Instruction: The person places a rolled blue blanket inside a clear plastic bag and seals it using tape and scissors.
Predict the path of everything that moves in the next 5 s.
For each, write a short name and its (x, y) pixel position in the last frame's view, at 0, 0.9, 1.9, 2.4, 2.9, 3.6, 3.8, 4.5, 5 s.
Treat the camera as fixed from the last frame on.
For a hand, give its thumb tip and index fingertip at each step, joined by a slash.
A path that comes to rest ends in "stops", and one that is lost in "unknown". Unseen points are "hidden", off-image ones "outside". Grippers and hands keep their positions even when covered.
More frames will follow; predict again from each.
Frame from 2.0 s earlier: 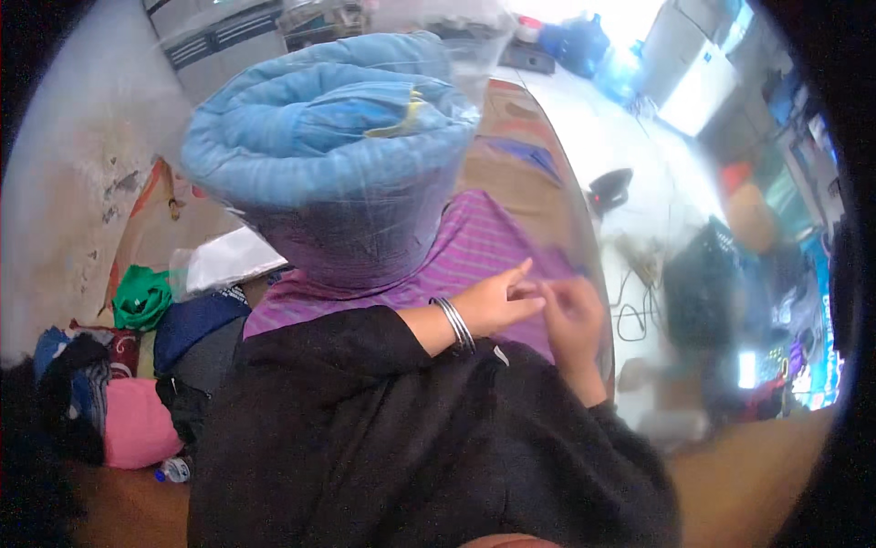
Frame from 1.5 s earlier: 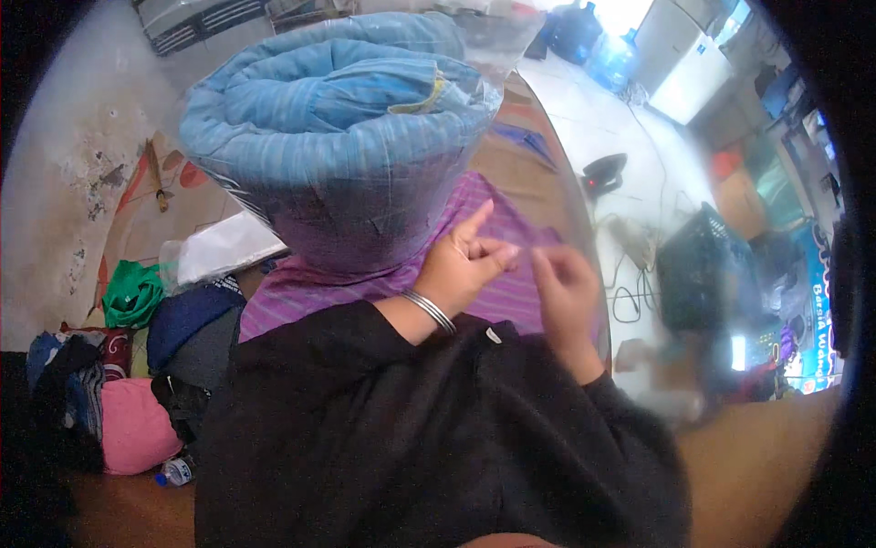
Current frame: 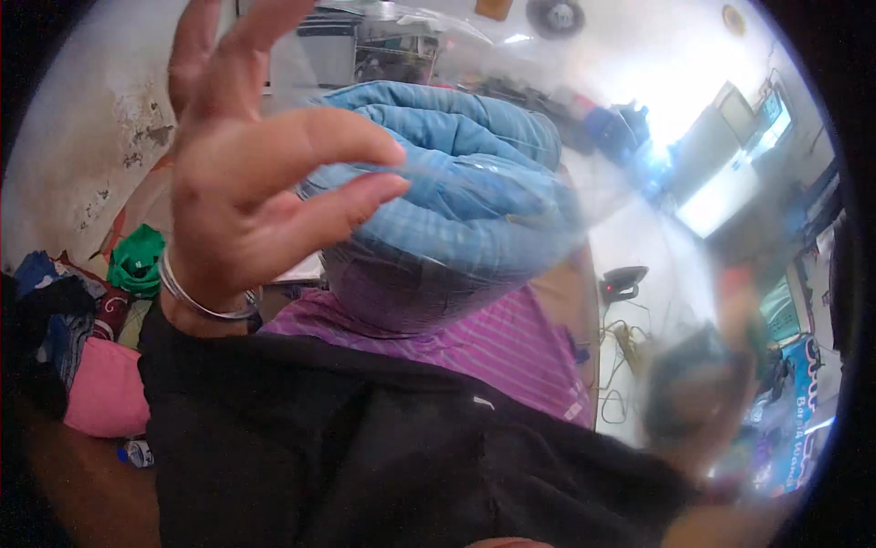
teal-handled scissors: (691, 377) (657, 111) (610, 481) hidden hidden hidden hidden hidden hidden
left hand: (378, 190)/(381, 154) (283, 183)/(247, 73) (561, 398)/(608, 269) (531, 382)/(598, 268) (473, 359)/(544, 197) (298, 72)/(270, 67) (316, 69)/(288, 53) (498, 242)/(512, 159) (522, 221)/(513, 140)
right hand: (748, 343)/(745, 335) (657, 140)/(653, 116) (636, 461)/(633, 474) (684, 369)/(694, 345) (580, 324)/(603, 317) (636, 211)/(640, 144) (630, 187)/(635, 133) (613, 164)/(640, 109) (486, 53)/outside

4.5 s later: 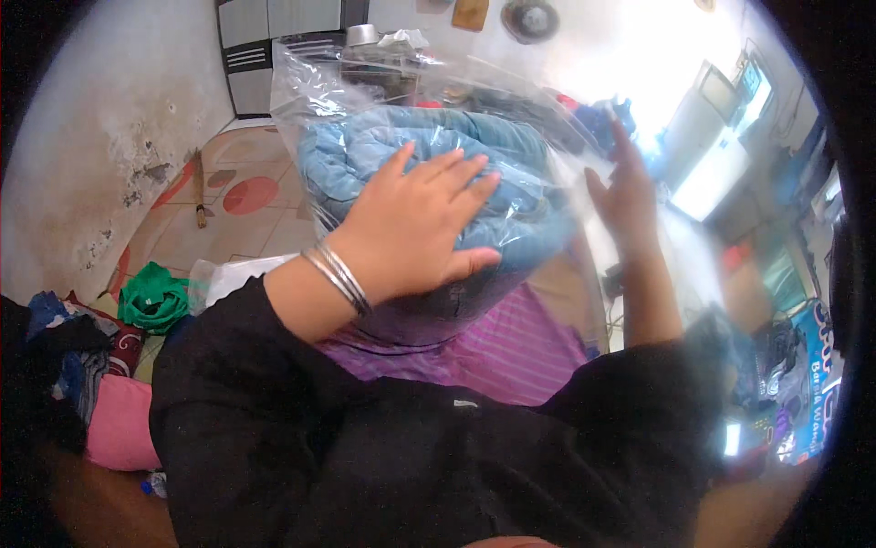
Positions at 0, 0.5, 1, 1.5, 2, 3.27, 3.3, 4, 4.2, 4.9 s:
strip of clear tape: hidden hidden hidden hidden hidden (473, 77) (467, 73) (463, 190) (458, 194) (459, 210)
left hand: (487, 255)/(493, 179) (507, 234)/(494, 160) (496, 221)/(477, 165) (467, 290)/(478, 192) (461, 267)/(436, 168) (455, 274)/(465, 202) (455, 273)/(467, 203) (458, 281)/(445, 214) (454, 282)/(435, 214) (460, 287)/(449, 219)
right hand: (591, 169)/(610, 113) (463, 78)/(444, 23) (487, 167)/(452, 123) (501, 171)/(482, 110) (483, 199)/(457, 147) (482, 101)/(487, 74) (472, 87)/(476, 69) (475, 190)/(482, 202) (472, 195)/(484, 206) (469, 215)/(493, 215)

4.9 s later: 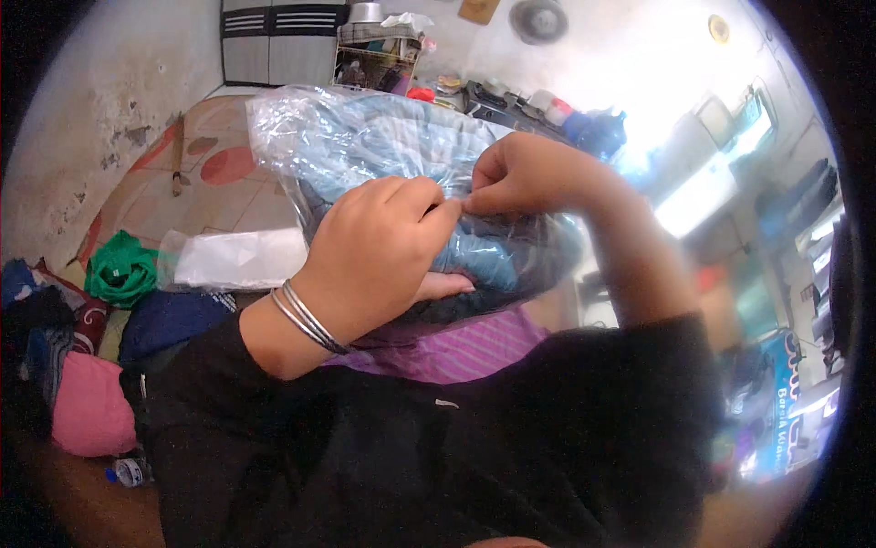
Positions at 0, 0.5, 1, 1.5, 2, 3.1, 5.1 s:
rolled blue blanket in clear plastic bag: (431, 212) (437, 201) (441, 196) (492, 212) (465, 205) (479, 214) (510, 246)
strip of clear tape: (461, 201) (480, 198) hidden hidden hidden hidden hidden
left hand: (455, 284)/(451, 211) (455, 280)/(455, 204) (460, 279)/(457, 189) (529, 246)/(503, 158) (566, 266)/(554, 189) (584, 267)/(580, 175) (510, 218)/(497, 173)
right hand: (470, 207)/(494, 211) (508, 205)/(546, 194) (480, 265)/(488, 206) (613, 219)/(646, 189) (625, 181)/(616, 164) (587, 209)/(550, 159) (569, 381)/(571, 385)

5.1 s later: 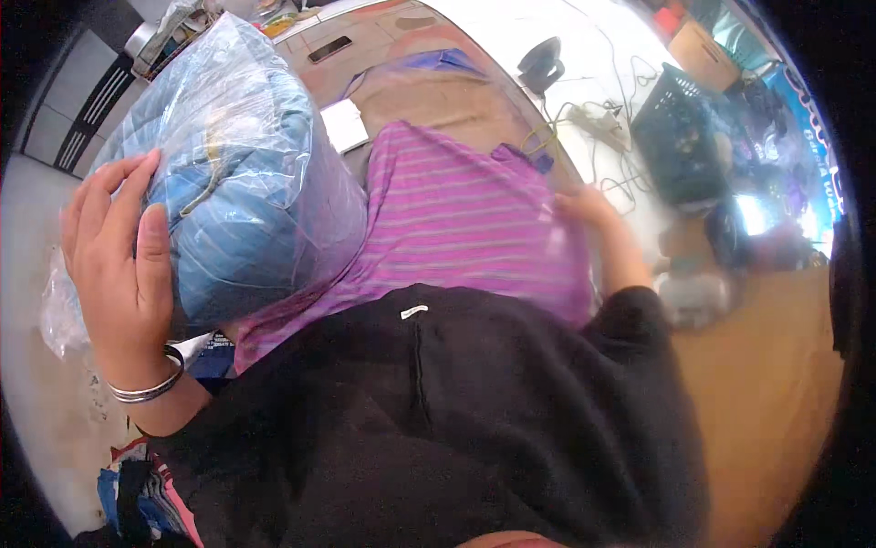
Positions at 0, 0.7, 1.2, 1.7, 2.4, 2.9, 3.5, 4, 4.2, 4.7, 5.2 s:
rolled blue blanket in clear plastic bag: (226, 192) (198, 204) (143, 246) (146, 245) (156, 235) (160, 220) (152, 245) (191, 194) (196, 195) (195, 215) (185, 225)
left hand: (159, 205)/(146, 158) (159, 211)/(142, 164) (149, 228)/(139, 179) (151, 238)/(145, 188) (146, 237)/(147, 187) (171, 246)/(149, 178) (140, 265)/(110, 222) (110, 299)/(83, 268) (95, 318)/(65, 295) (85, 367)/(72, 345) (64, 342)/(59, 308)
right hand: (557, 200)/(565, 200) (564, 191)/(566, 191) (374, 173)/(354, 145) (176, 159)/(182, 136) (189, 166)/(171, 111) (181, 106)/(175, 47) (215, 253)/(172, 163) (308, 20)/(308, 15) (380, 23)/(390, 23) (530, 116)/(507, 107) (112, 219)/(85, 147)

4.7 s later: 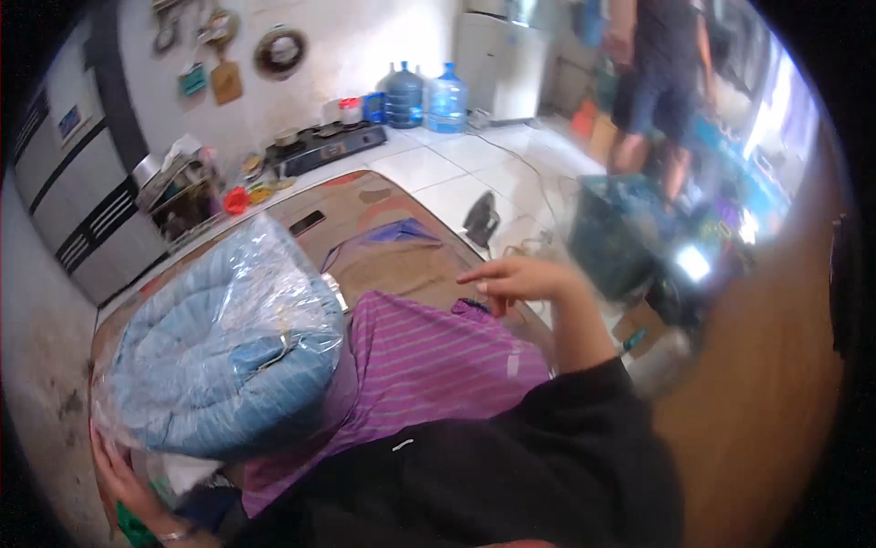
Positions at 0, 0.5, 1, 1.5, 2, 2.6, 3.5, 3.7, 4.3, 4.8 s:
rolled blue blanket in clear plastic bag: (226, 349) (225, 354) (229, 340) (228, 323) (227, 328) (225, 316) (213, 323) (220, 328) (176, 391) (190, 387)
left hand: (105, 440)/(92, 416) (97, 407)/(90, 378) (114, 384)/(86, 344) (89, 368)/(86, 361) (73, 389)/(70, 378) (71, 369)/(66, 361) (76, 382)/(72, 369) (79, 365)/(73, 372) (94, 384)/(95, 361) (90, 378)/(88, 357)
right hand: (480, 276)/(464, 271) (212, 328)/(190, 267) (211, 431)/(165, 377) (210, 442)/(165, 386) (207, 452)/(163, 396) (205, 442)/(157, 389) (203, 449)/(152, 397) (214, 432)/(161, 384) (130, 378)/(114, 340) (106, 379)/(106, 356)

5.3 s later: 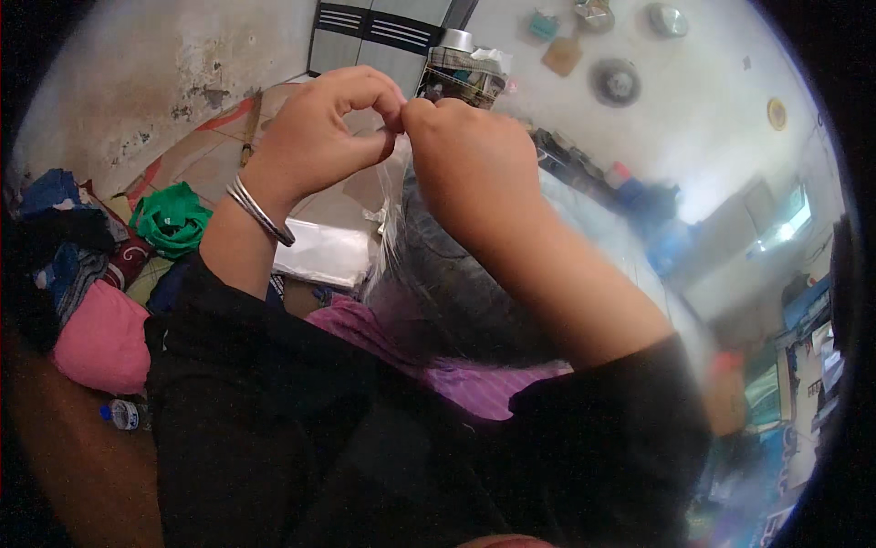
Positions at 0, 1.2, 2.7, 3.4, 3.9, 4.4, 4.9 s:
rolled blue blanket in clear plastic bag: (486, 260) (506, 267) (499, 271) (499, 275) (499, 269) (499, 264) (515, 253)
left hand: (387, 134)/(392, 121) (427, 184)/(395, 149) (395, 220)/(419, 171) (392, 243)/(425, 215) (421, 214)/(443, 198) (470, 152)/(452, 147) (486, 152)/(469, 129)
right hand: (433, 142)/(422, 130) (443, 308)/(458, 218) (469, 187)/(447, 172) (486, 265)/(468, 241) unknown

